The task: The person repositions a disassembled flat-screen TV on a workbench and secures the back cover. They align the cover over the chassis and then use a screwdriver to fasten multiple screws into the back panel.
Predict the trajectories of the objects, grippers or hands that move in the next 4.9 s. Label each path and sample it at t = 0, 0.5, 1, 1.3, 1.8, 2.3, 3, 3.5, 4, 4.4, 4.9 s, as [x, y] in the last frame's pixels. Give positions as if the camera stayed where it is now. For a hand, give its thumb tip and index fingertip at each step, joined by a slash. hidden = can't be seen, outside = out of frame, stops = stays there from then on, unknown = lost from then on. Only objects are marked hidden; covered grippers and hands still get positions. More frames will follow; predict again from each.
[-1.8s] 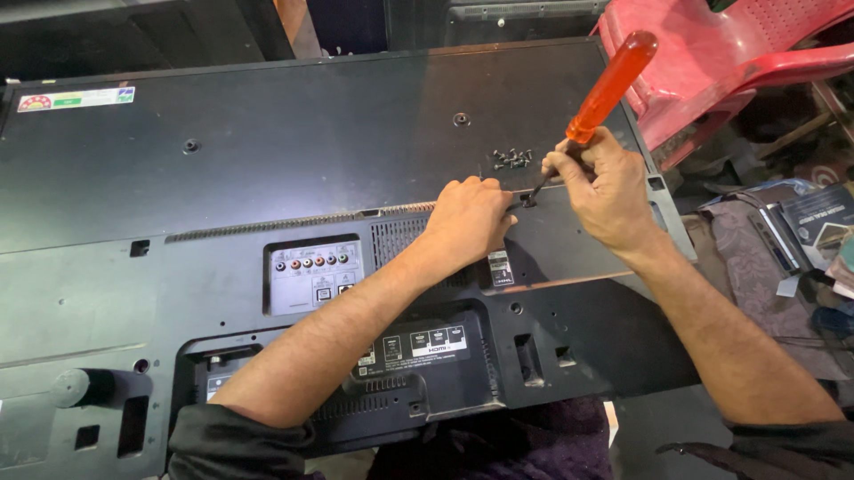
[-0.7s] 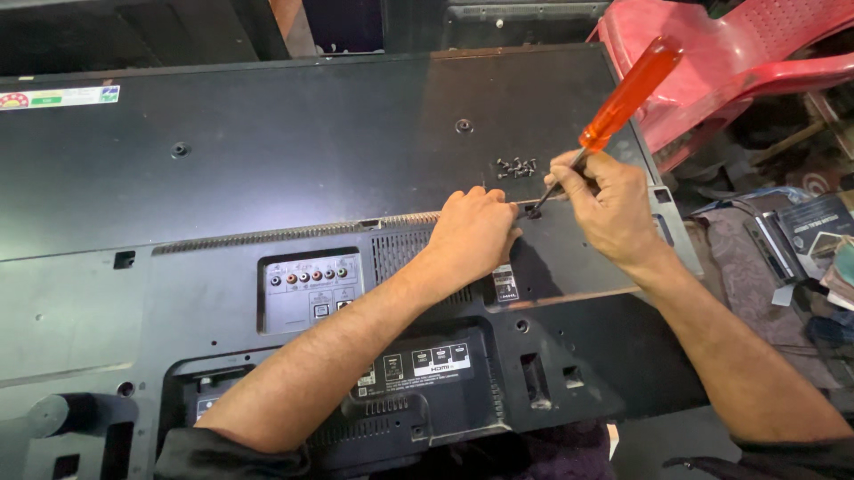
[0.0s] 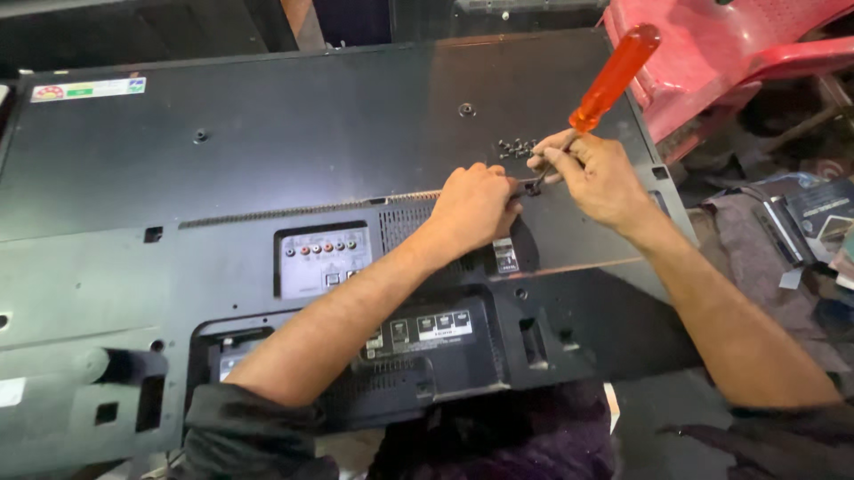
orange-handled screwdriver: [590, 112] [575, 103] [578, 104] [563, 98] [580, 95] [583, 96] [581, 106] stops
left hand: [515, 212]/[508, 199] [512, 197]/[506, 188] [524, 180]/[522, 176] [535, 183]/[527, 173] [541, 179]/[533, 170] [540, 177]/[533, 167] [537, 176]/[530, 164] [503, 153]/[512, 131] [502, 158]/[509, 137] [502, 158]/[512, 145] [501, 162]/[512, 149]
right hand: [545, 150]/[538, 153] [539, 136]/[534, 148] [535, 137]/[538, 149] [533, 138]/[550, 146] [580, 89]/[578, 65] [583, 70]/[630, 1] [593, 50]/[595, 36] [586, 41]/[610, 40] [597, 54]/[593, 46] [592, 39]/[605, 40] [584, 43]/[619, 37]

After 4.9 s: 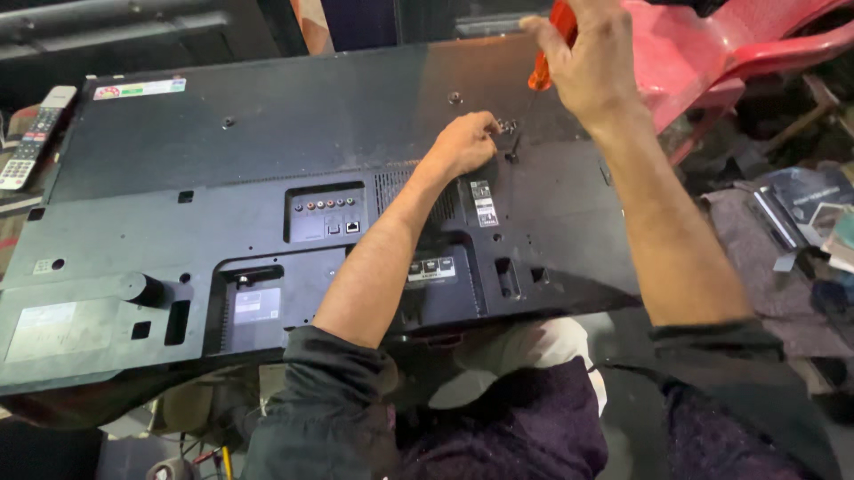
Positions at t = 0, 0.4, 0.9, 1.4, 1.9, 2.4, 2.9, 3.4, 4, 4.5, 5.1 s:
orange-handled screwdriver: [542, 72] [542, 72] [540, 71] [547, 71] [539, 70] [544, 66] [541, 72] [540, 74] [547, 74] [553, 56] [586, 38]
left hand: [487, 142]/[497, 131] [488, 140]/[497, 132] [487, 142]/[496, 133] [487, 143]/[496, 133] [489, 140]/[495, 133] [488, 141]/[493, 135] [487, 141]/[492, 136] [487, 143]/[492, 135] [488, 139]/[495, 134] [486, 141]/[493, 134] [490, 107]/[493, 102]
right hand: [536, 19]/[564, 13] [543, 11]/[557, 23] [541, 10]/[540, 19] [547, 13]/[568, 10] [522, 51]/[535, 45] [520, 61]/[530, 62] [519, 97]/[520, 88] [524, 77]/[525, 76] [542, 49]/[542, 49] [544, 42]/[545, 42] [588, 14]/[583, 24]

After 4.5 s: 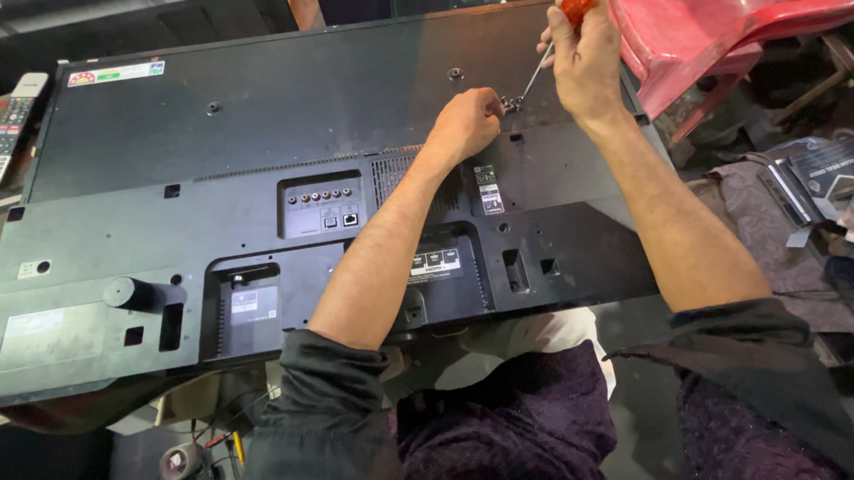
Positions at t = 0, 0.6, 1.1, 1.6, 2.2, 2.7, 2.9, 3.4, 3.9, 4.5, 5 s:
orange-handled screwdriver: [563, 24] [600, 2] outside outside outside [657, 0] [657, 0] [641, 10] [658, 18] [720, 30] [707, 32]
small black screw: hidden [499, 99] [510, 87] [514, 86] [513, 87] [517, 93] [517, 93] [512, 103] [558, 102] [643, 118] [641, 120]
left hand: [490, 119]/[497, 111] [493, 82]/[497, 76] [502, 83]/[515, 82] [504, 83]/[519, 81] [505, 83]/[524, 82] [510, 89]/[526, 87] [512, 89]/[528, 88] [512, 93]/[526, 95] [522, 105]/[540, 96] [536, 168]/[541, 141] [580, 170]/[578, 126]
right hand: [553, 8]/[555, 8] outside outside outside outside outside outside outside [620, 35]/[608, 38] [687, 53]/[679, 64] [677, 60]/[669, 71]

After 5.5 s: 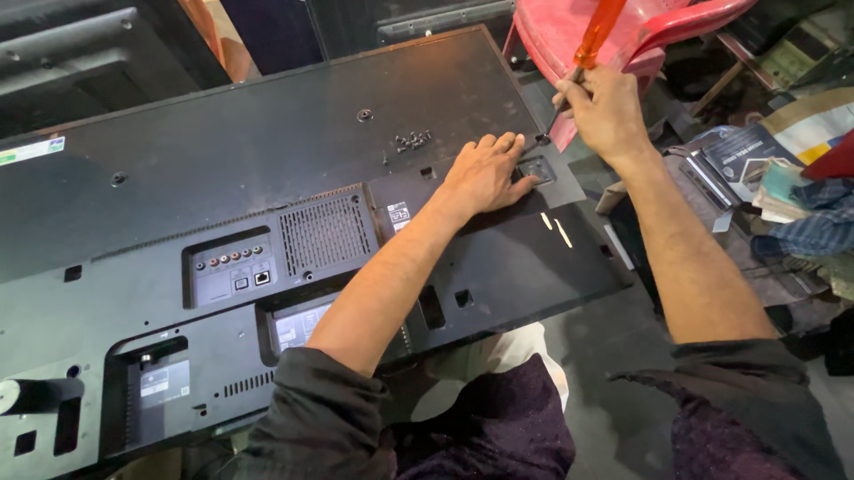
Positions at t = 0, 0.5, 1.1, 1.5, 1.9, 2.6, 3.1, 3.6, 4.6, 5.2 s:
left hand: [533, 183]/[520, 137] [535, 182]/[521, 136] [534, 182]/[520, 136] [535, 182]/[522, 135] [534, 183]/[520, 135] [537, 180]/[521, 134] [537, 181]/[523, 134] [538, 181]/[524, 135] [560, 114]/[569, 100] [429, 118]/[433, 115]
right hand: [561, 81]/[563, 91] [552, 85]/[559, 94] [546, 91]/[549, 103] [545, 91]/[552, 104] [545, 93]/[555, 106] [551, 91]/[552, 100] [554, 81]/[551, 90] [573, 57]/[575, 38] unknown

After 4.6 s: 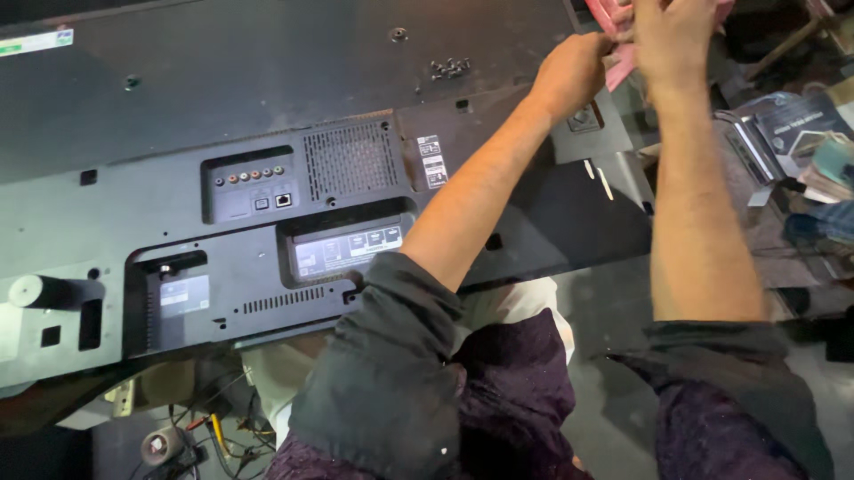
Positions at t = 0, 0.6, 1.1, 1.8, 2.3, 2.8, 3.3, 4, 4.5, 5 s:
left hand: [616, 51]/[628, 36] [468, 44]/[473, 41] [455, 73]/[464, 67] [457, 42]/[464, 40] [437, 48]/[434, 50] [431, 67]/[446, 59] [425, 8]/[435, 16] [462, 74]/[453, 65] outside/[413, 0] [446, 44]/[457, 49]

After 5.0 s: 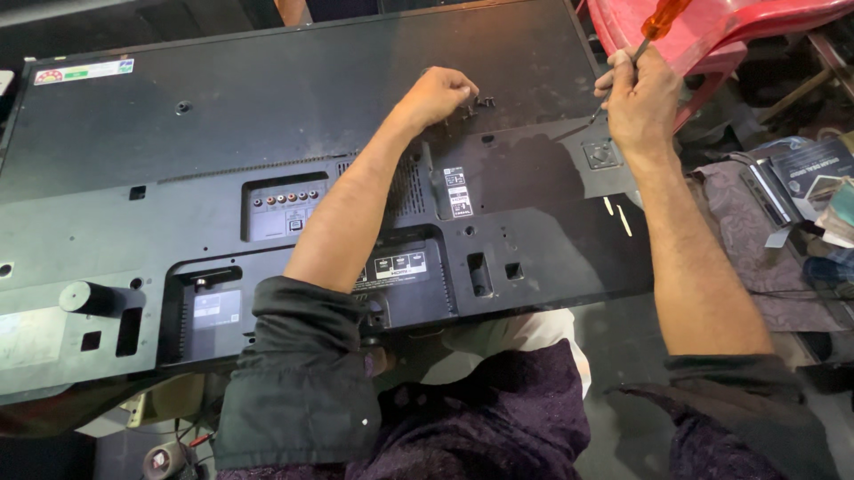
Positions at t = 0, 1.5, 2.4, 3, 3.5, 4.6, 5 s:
orange-handled screwdriver: [655, 27] [366, 4] [318, 21] [305, 28] [305, 27] [341, 31] [381, 45]
small black screw: hidden [286, 123] [273, 112] [274, 116] [277, 117] [316, 126] [327, 130]
left hand: [472, 85]/[481, 90] [259, 109]/[275, 115] [260, 106]/[277, 117] [258, 105]/[277, 118] [259, 109]/[289, 123] [270, 163]/[265, 174] [276, 187]/[272, 163]
right hand: [620, 51]/[611, 61] [324, 39]/[322, 52] [268, 51]/[265, 56] [257, 61]/[253, 65] [253, 62]/[253, 67] [320, 75]/[324, 85] [352, 91]/[348, 100]

